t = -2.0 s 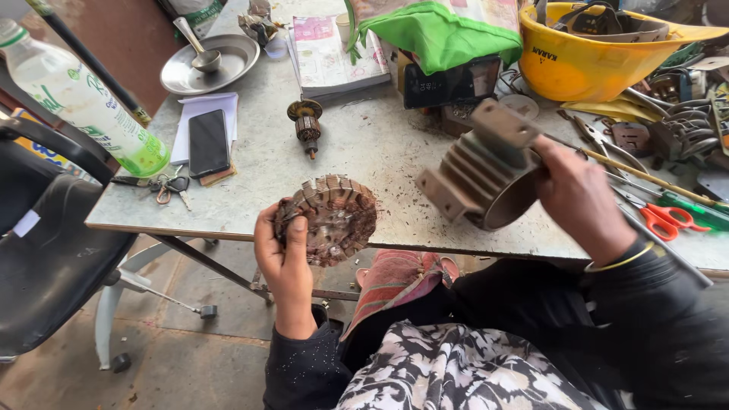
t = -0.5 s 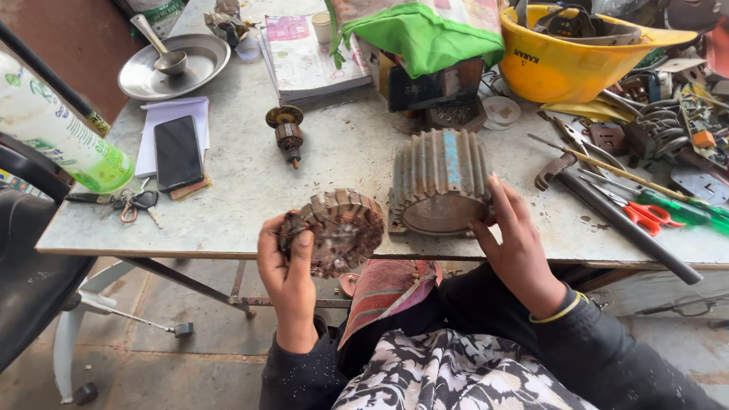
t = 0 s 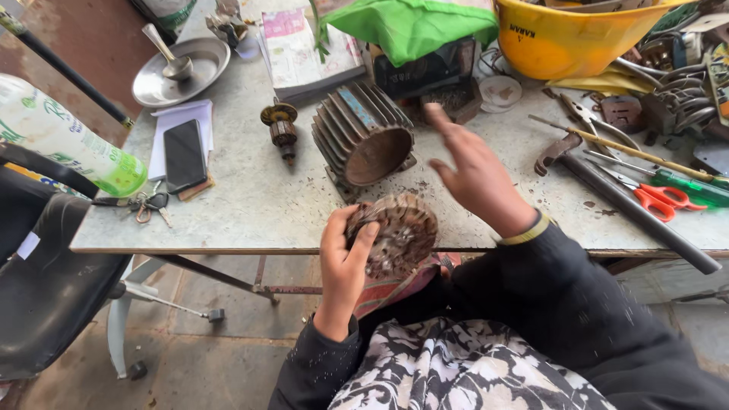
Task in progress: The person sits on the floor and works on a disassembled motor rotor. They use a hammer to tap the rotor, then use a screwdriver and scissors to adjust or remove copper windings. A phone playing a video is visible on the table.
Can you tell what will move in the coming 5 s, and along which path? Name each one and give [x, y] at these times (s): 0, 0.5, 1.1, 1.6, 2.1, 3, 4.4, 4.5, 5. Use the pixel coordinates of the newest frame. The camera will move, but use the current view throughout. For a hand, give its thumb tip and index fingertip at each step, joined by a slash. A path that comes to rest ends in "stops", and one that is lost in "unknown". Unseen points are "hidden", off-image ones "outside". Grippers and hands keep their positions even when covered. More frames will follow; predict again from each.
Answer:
round copper-wound motor core: [394, 236] [482, 190] [493, 178] [480, 168] [476, 175] [473, 182] [493, 200] [495, 200] [492, 189]
claw hammer with dark handle: [624, 200] [624, 200] [621, 191] [694, 151] [670, 151] [535, 198] [608, 222] [628, 227] [629, 249]
left hand: [372, 224]/[368, 212] [475, 161]/[453, 152] [505, 219]/[474, 149] [484, 202]/[452, 138] [465, 194]/[446, 141] [449, 195]/[438, 148] [491, 211]/[478, 177] [496, 251]/[485, 187] [513, 223]/[468, 209]
right hand: [430, 167]/[436, 104] [568, 180]/[566, 158] [602, 183]/[611, 157] [652, 172]/[650, 152] [595, 175]/[586, 161] [532, 197]/[512, 171] [621, 246]/[617, 204] [643, 250]/[643, 206] [642, 277]/[654, 228]

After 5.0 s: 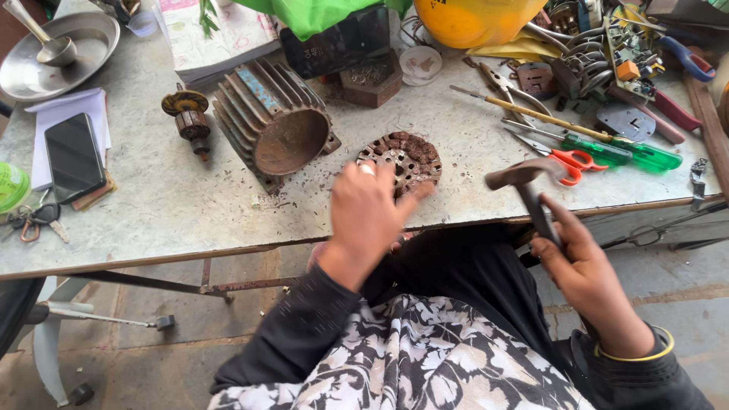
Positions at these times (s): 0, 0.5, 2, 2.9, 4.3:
round copper-wound motor core: [399, 169] [399, 171] [420, 192] [427, 192] [424, 200]
claw hammer with dark handle: [539, 216] [526, 202] [514, 220] [473, 243] [491, 226]
left hand: [419, 202]/[378, 190] [409, 131]/[406, 111] [387, 171]/[369, 177] [419, 167]/[420, 145] [406, 175]/[418, 149]
right hand: [536, 243]/[545, 195] [508, 234]/[495, 206] [512, 238]/[518, 197] [502, 261]/[478, 242] [511, 258]/[496, 216]

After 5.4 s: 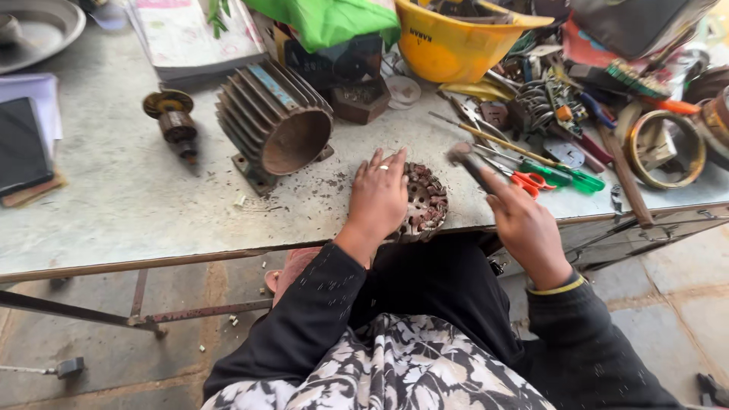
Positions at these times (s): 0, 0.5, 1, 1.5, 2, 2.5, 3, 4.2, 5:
round copper-wound motor core: [412, 202] [406, 183] [395, 165] [400, 169] [413, 183] [417, 194] stops
claw hammer with dark handle: [487, 184] [465, 171] stops
left hand: [404, 177]/[400, 147] [393, 165]/[379, 132] [381, 172]/[373, 143] [371, 169]/[368, 145] [384, 168]/[383, 151] [404, 179]/[407, 170] [422, 201]/[422, 194] [423, 224]/[434, 209] [438, 239]/[437, 215]
right hand: [488, 201]/[486, 167] [455, 163]/[451, 143] [453, 160]/[449, 147] [455, 162]/[451, 149] [464, 165]/[460, 154] [471, 171]/[463, 158] stops

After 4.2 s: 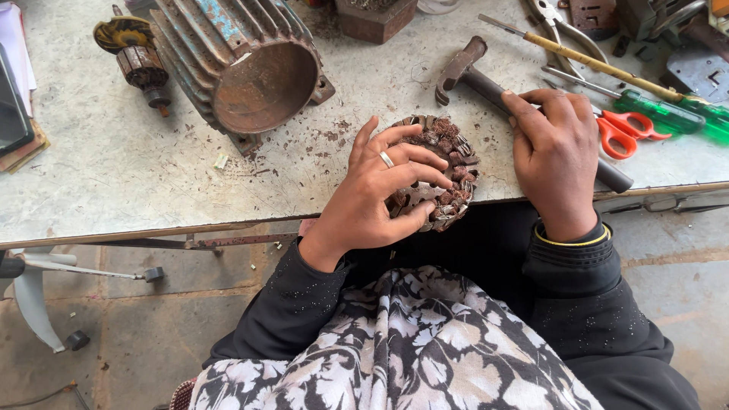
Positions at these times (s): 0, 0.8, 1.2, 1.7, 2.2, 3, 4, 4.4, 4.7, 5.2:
round copper-wound motor core: [426, 173] [425, 173] [431, 179] [440, 191] [436, 194] [447, 136] [437, 163] [439, 166] [434, 170] [412, 185]
claw hammer with dark handle: [523, 109] [522, 113] [519, 113] [533, 121] stops
green screwdriver with bare steel shaft: [620, 97] [620, 97] [620, 97] [620, 97] [620, 97] [632, 108] [698, 96] [669, 139] [585, 205] [527, 234]
left hand: [428, 209]/[444, 192] [446, 233]/[448, 200] [442, 206]/[441, 186] [457, 256]/[445, 193] [413, 232]/[440, 203] [461, 93]/[428, 92] [503, 111]/[460, 121] [484, 125]/[459, 80] [466, 148]/[449, 109] [452, 159]/[450, 138]
right hand: [520, 126]/[508, 103] [518, 124]/[508, 101] [518, 126]/[514, 99] [637, 121]/[623, 97] [663, 135]/[676, 113] [684, 128]/[693, 119] outside [726, 170]/[722, 137] [636, 236]/[614, 195] [547, 261]/[541, 227]

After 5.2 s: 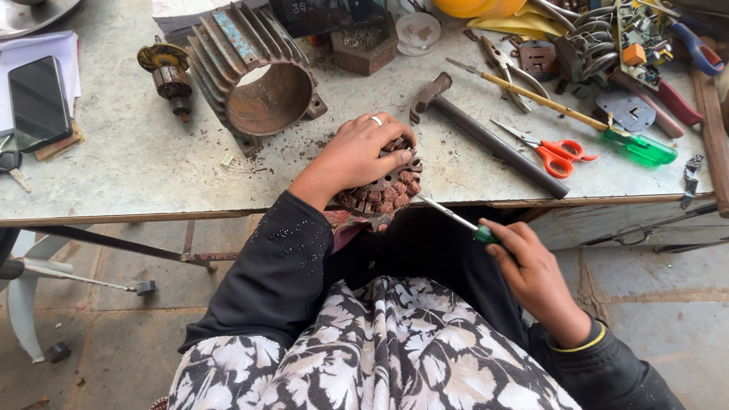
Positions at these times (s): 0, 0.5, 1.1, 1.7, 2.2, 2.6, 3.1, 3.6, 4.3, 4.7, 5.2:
round copper-wound motor core: [377, 180] [380, 180] [381, 174] [376, 177] [370, 164] [369, 172] [410, 180] [376, 154] [375, 153] [375, 158] [376, 160]
green screwdriver with bare steel shaft: [477, 230] [465, 233] [464, 221] [436, 226] [420, 213] [440, 228] [495, 253] [535, 238] [497, 210] [489, 206] [486, 199]
left hand: [408, 158]/[409, 143] [411, 153]/[404, 137] [412, 150]/[405, 135] [408, 133]/[393, 132] [398, 126]/[383, 121] [388, 227]/[395, 168] [394, 208]/[407, 167] [355, 152]/[349, 139] [347, 152]/[351, 150] [344, 158]/[351, 143] [343, 164]/[348, 143]
right hand: [489, 248]/[484, 219] [474, 252]/[470, 228] [474, 242]/[462, 212] [457, 227]/[425, 223] [444, 217]/[410, 211] [439, 256]/[439, 207] [493, 298]/[500, 228] [537, 283]/[542, 224] [494, 244]/[498, 196] [489, 241]/[490, 194] [489, 239]/[486, 188]

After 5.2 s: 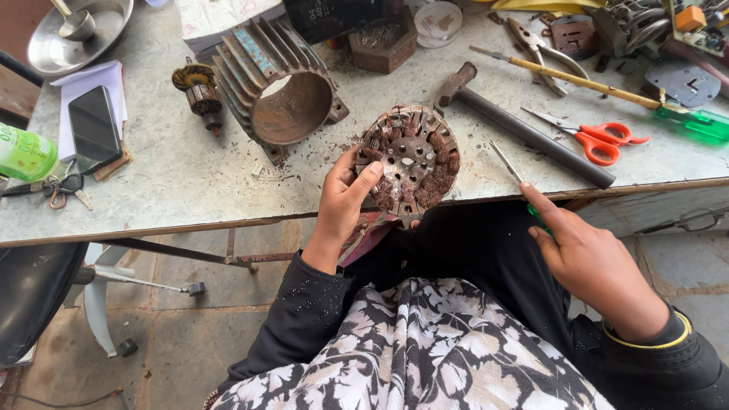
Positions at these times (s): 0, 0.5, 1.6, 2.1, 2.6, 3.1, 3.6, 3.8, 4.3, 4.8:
round copper-wound motor core: [408, 161] [433, 159] [408, 157] [411, 165] [414, 181] [414, 200] [400, 208] [392, 206] [389, 179] [389, 150]
green screwdriver with bare steel shaft: [527, 195] [528, 193] [518, 190] [517, 193] [509, 203] [512, 212] [506, 215] [500, 210] [529, 217] [611, 109]
left hand: [374, 168]/[379, 146] [406, 181]/[417, 146] [431, 201]/[430, 175] [439, 191]/[425, 188] [429, 191]/[429, 190] [418, 211]/[424, 201] [391, 226]/[408, 219] [399, 231]/[407, 221] [394, 209]/[401, 193] [379, 173]/[389, 156]
right hand: [532, 235]/[527, 182] [534, 235]/[527, 179] [525, 234]/[518, 177] [522, 237]/[516, 183] [516, 246]/[510, 196] [517, 256]/[512, 209] [509, 258]/[504, 209] [504, 254]/[500, 203] [537, 242]/[529, 199] [616, 135]/[615, 116]

